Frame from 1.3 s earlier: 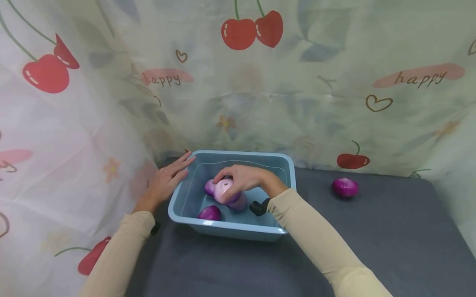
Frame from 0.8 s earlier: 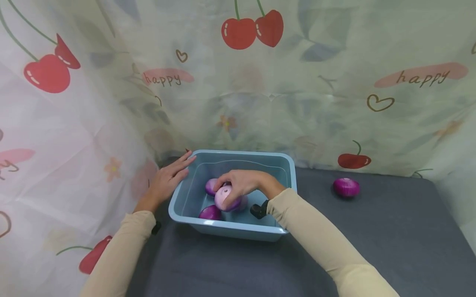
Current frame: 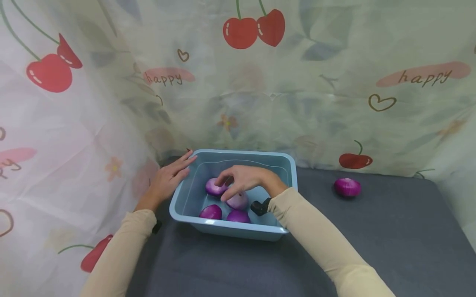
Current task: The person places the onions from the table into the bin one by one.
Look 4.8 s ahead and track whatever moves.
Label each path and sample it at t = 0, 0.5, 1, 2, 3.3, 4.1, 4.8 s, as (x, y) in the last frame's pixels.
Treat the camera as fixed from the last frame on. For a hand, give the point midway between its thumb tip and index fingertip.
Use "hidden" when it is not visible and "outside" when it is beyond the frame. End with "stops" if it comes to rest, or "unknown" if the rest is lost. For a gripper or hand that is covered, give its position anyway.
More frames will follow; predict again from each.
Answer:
deep purple onion: (347, 187) (347, 187) (347, 187) (347, 187) (343, 185) (335, 168) (305, 152)
right hand: (219, 190) (229, 177) (273, 163) (343, 176) (336, 180) (326, 164) (295, 151)

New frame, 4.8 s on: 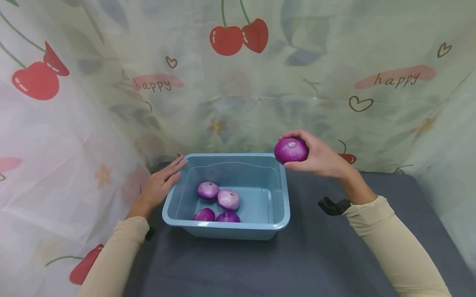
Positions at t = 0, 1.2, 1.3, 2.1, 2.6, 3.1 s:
deep purple onion: (291, 151) (229, 170) (229, 172) (232, 182) (255, 206) (255, 206)
right hand: (282, 152) (225, 173) (226, 174) (229, 183) (237, 185) (232, 181)

